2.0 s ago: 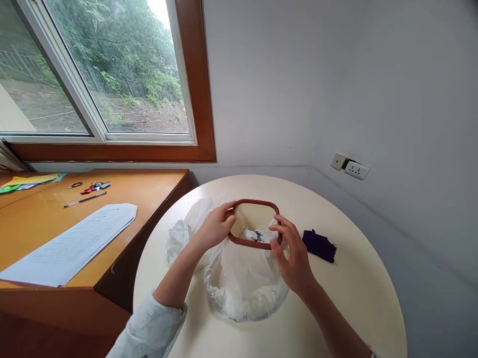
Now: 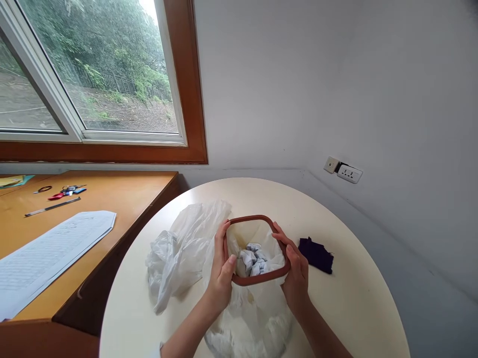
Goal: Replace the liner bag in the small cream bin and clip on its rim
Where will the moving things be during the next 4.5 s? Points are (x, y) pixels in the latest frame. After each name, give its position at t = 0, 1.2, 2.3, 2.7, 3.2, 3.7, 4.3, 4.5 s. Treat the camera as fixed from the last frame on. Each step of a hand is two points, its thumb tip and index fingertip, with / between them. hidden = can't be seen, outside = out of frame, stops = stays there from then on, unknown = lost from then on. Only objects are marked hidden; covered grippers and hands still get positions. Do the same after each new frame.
small cream bin: (255, 273) (265, 255) (238, 214) stops
brown bin rim: (256, 249) (266, 230) (238, 195) stops
white liner bag with paper scraps: (250, 308) (259, 289) (242, 231) stops
purple cloth: (316, 255) (316, 255) (308, 250) (255, 288) (229, 269) (230, 266) stops
left hand: (233, 251)/(228, 223) (254, 260)/(243, 226) (222, 243)/(216, 225) (202, 273)/(205, 257) (207, 323)/(211, 280) unknown
right hand: (288, 247)/(273, 237) (266, 270)/(274, 244) (306, 256)/(304, 244) (248, 329)/(248, 289) (247, 296)/(239, 274) outside/(274, 320) outside/(274, 317) outside/(274, 316)

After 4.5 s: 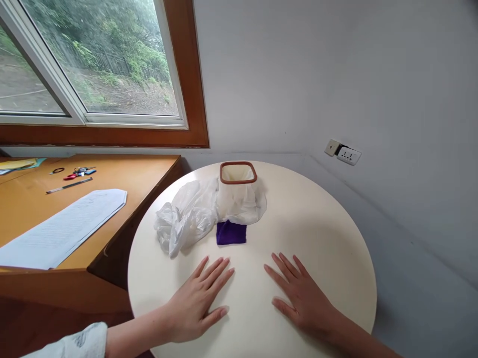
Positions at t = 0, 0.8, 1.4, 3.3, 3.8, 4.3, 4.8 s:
brown bin rim: (238, 172) (238, 172) (238, 172) (235, 149) (286, 172) (283, 178) (285, 171)
left hand: (223, 311)/(236, 271) (223, 309)/(235, 270) (219, 169)/(210, 158) unknown
right hand: (276, 301)/(265, 267) (273, 277)/(264, 265) (239, 184)/(233, 181) (247, 177)/(242, 178) (290, 186)/(287, 189) (289, 197)/(286, 195) (262, 198)/(262, 196)

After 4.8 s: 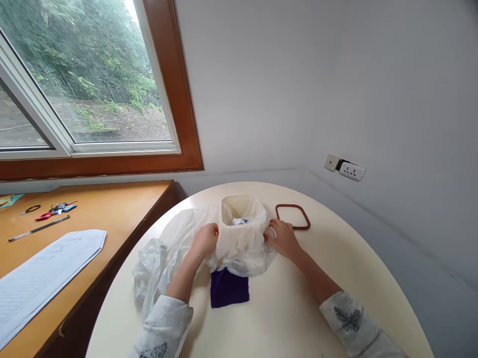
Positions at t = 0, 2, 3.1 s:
white liner bag with paper scraps: (242, 246) (249, 223) (240, 173)
left hand: (219, 235)/(220, 235) (175, 226)/(201, 210) (176, 115)/(188, 129)
right hand: (266, 232)/(267, 229) (307, 189)/(294, 173) (302, 112)/(302, 110)

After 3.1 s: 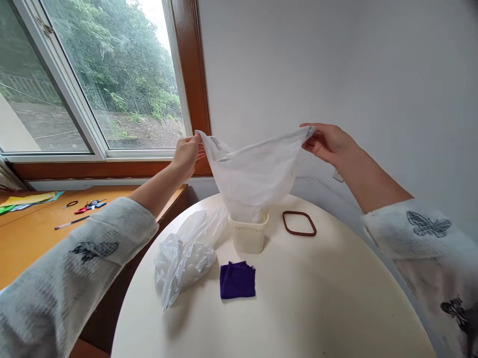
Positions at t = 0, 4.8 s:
white liner bag with paper scraps: (252, 177) (272, 292)
left hand: (203, 131)/(211, 141) (278, 261)/(279, 253)
right hand: (305, 129)/(305, 127) (293, 280)/(266, 233)

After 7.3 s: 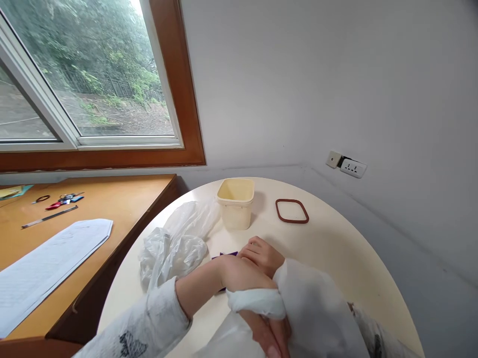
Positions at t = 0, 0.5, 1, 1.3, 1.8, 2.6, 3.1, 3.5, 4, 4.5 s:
white liner bag with paper scraps: (291, 313) (254, 316) (256, 270) (253, 258) (245, 257) (244, 250) (245, 254) (243, 258) (249, 253) (254, 251)
left hand: (261, 256)/(267, 265) (282, 311)/(297, 322) unknown
right hand: (240, 268)/(245, 280) (255, 263)/(257, 265) (272, 230)/(272, 234) (269, 223)/(277, 228) (267, 224)/(267, 226) (251, 217)/(246, 208) (260, 218)/(255, 224) (243, 232)/(249, 234) (256, 223)/(261, 225) (260, 224)/(263, 225)

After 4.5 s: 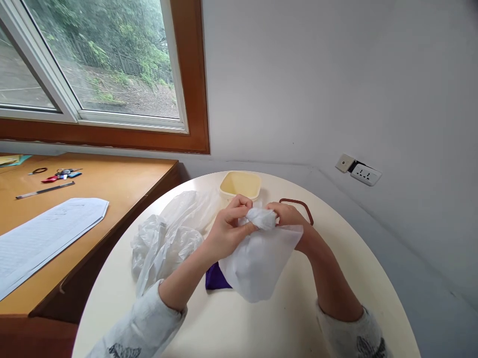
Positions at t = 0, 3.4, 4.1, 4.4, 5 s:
brown bin rim: (297, 212) (292, 251) stops
white liner bag with paper scraps: (258, 255) hidden (297, 209) stops
purple cloth: (217, 277) (217, 277) (225, 277) stops
left hand: (261, 221)/(260, 225) (286, 300)/(294, 272) (216, 279)/(224, 261) (223, 271)/(229, 253) (225, 258)/(229, 261)

